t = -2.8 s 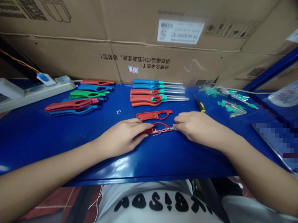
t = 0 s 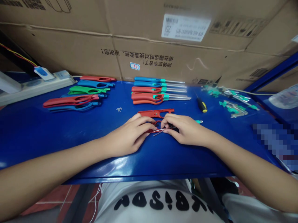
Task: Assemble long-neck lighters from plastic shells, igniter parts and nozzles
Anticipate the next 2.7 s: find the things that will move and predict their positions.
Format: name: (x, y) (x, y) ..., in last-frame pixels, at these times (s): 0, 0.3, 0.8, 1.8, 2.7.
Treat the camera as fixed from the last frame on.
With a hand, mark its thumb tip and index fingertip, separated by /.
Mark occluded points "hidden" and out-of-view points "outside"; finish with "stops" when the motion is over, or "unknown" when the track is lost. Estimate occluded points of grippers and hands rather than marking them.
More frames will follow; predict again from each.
right hand: (165, 130)/(163, 130) (165, 131)/(164, 130) (165, 129)/(163, 130) (166, 128)/(165, 130) (168, 136)/(166, 135)

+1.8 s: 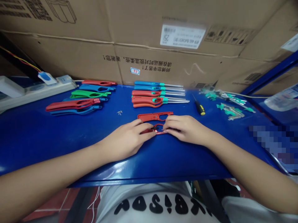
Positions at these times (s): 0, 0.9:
right hand: (165, 131)/(165, 132) (168, 138)/(165, 137)

